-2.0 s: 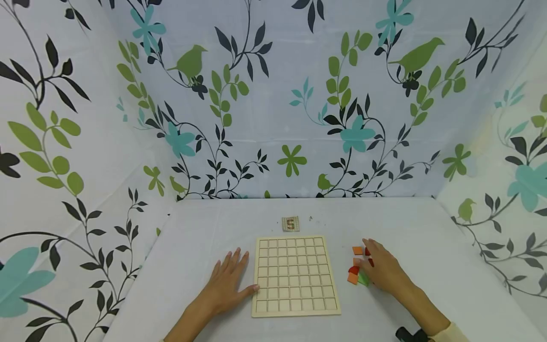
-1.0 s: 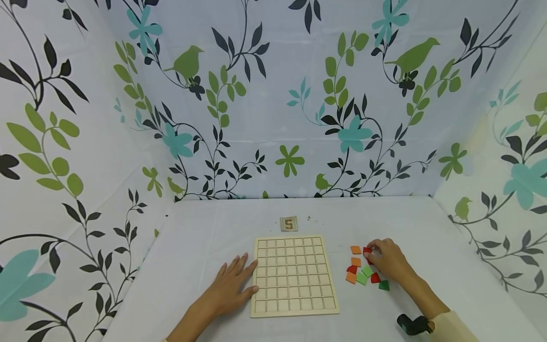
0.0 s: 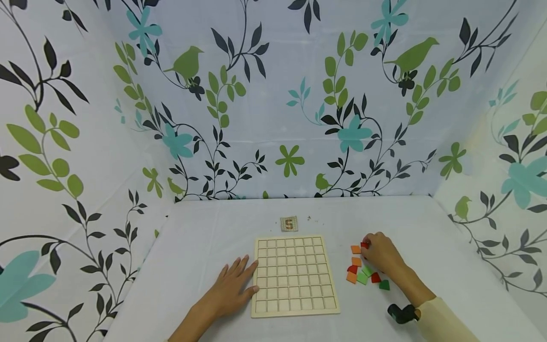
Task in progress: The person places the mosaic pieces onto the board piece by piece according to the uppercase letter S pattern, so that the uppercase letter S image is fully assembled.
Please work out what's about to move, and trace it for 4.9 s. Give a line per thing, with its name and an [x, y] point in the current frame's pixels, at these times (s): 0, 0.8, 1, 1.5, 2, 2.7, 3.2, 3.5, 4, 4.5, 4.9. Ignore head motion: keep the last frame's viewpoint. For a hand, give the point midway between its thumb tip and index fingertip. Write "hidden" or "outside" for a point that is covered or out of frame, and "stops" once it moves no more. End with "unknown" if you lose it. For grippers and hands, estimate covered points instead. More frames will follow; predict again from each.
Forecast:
red quarter-circle tile: [364, 245] [367, 237] [365, 236] [352, 233] [320, 239] [301, 249] stops
right hand: [357, 247] [358, 239] [356, 237] [344, 235] [312, 242] [294, 253] [293, 252] [302, 247] [347, 239] [348, 247] [347, 245]

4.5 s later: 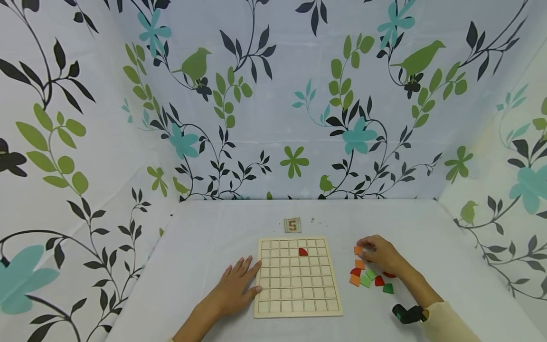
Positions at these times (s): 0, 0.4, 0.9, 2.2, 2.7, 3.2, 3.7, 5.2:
orange square tile: [359, 251] [357, 249] [350, 245] [295, 251] stops
red quarter-circle tile: [371, 258] [371, 258] [371, 258] [371, 258] [371, 258] [371, 258] [369, 254] [347, 244]
right hand: [352, 250] [350, 248] [343, 244] [287, 253] [287, 254] [299, 251] [355, 254] [342, 246]

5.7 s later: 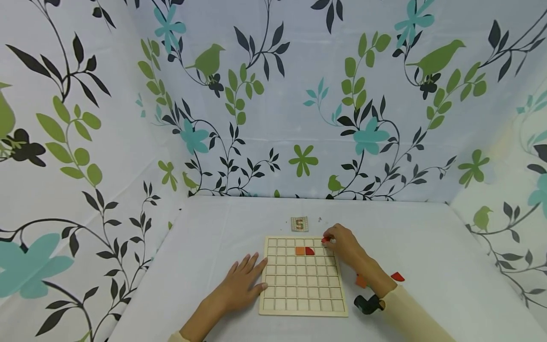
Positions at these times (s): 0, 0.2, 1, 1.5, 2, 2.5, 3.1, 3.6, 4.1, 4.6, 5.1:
red quarter-circle tile: [326, 239] [310, 242] [291, 252] stops
orange square tile: [367, 266] [367, 266] [367, 266] [367, 266] [367, 266] [367, 265] [365, 258] [363, 256] [353, 247] [335, 236] [299, 250]
right hand: [319, 241] [303, 243] [285, 253] [287, 252] [329, 251] [358, 265] [357, 257] [353, 255] [344, 245] [327, 238] [292, 251]

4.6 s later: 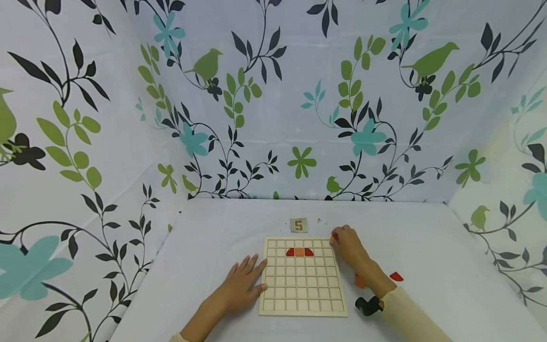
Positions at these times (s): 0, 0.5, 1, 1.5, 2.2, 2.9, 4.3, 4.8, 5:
orange square tile: [334, 237] [298, 251] [290, 259] stops
red quarter-circle tile: [361, 274] [361, 274] [361, 274] [361, 274] [361, 272] [361, 270] [354, 257] [339, 248] [326, 251]
right hand: [326, 239] [291, 253] [284, 264] [286, 265] [343, 263] [354, 271] [346, 260] [332, 251] [318, 253]

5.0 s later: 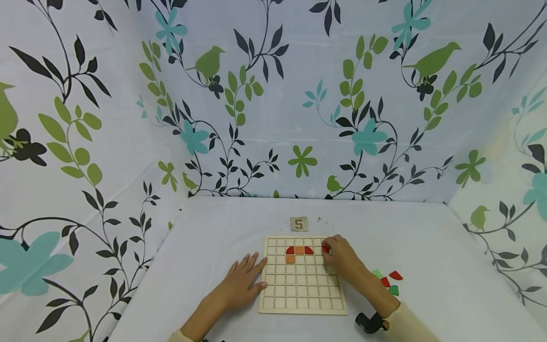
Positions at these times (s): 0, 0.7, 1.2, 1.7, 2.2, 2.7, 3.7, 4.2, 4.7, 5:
red quarter-circle tile: [326, 250] [290, 267] stops
orange square tile: [360, 281] [360, 281] [360, 281] [360, 281] [360, 281] [357, 276] [351, 267] [351, 265] [350, 255] [337, 246]
right hand: [318, 251] [284, 270] [284, 271] [284, 269] [296, 266] [346, 275] [342, 264] [343, 264] [341, 255] [330, 246]

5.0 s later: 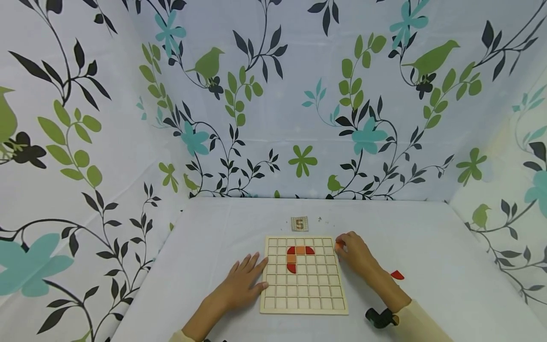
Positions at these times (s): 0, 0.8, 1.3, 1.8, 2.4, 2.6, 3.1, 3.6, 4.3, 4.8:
orange square tile: [338, 246] [301, 268] stops
red quarter-circle tile: [397, 275] [397, 275] [397, 275] [397, 275] [397, 273] [391, 267] [381, 251] [380, 251] [360, 248] [328, 256]
right hand: [331, 246] [294, 268] [296, 270] [332, 261] [390, 272] [385, 267] [378, 250] [372, 253] [350, 252] [320, 259]

